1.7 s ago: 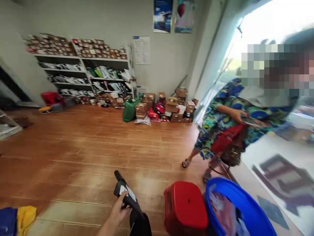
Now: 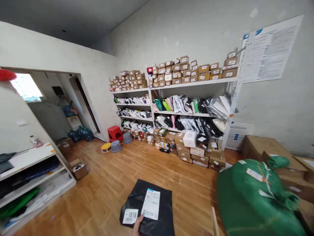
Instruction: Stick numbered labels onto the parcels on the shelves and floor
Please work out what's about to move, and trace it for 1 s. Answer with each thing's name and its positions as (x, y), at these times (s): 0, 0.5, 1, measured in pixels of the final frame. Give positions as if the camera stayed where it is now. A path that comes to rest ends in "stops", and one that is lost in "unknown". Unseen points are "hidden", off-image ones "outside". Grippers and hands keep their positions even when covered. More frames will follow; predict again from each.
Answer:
black plastic mailer parcel: (149, 208) (140, 130) (139, 115)
smartphone in a light case: hidden (149, 136) (153, 125)

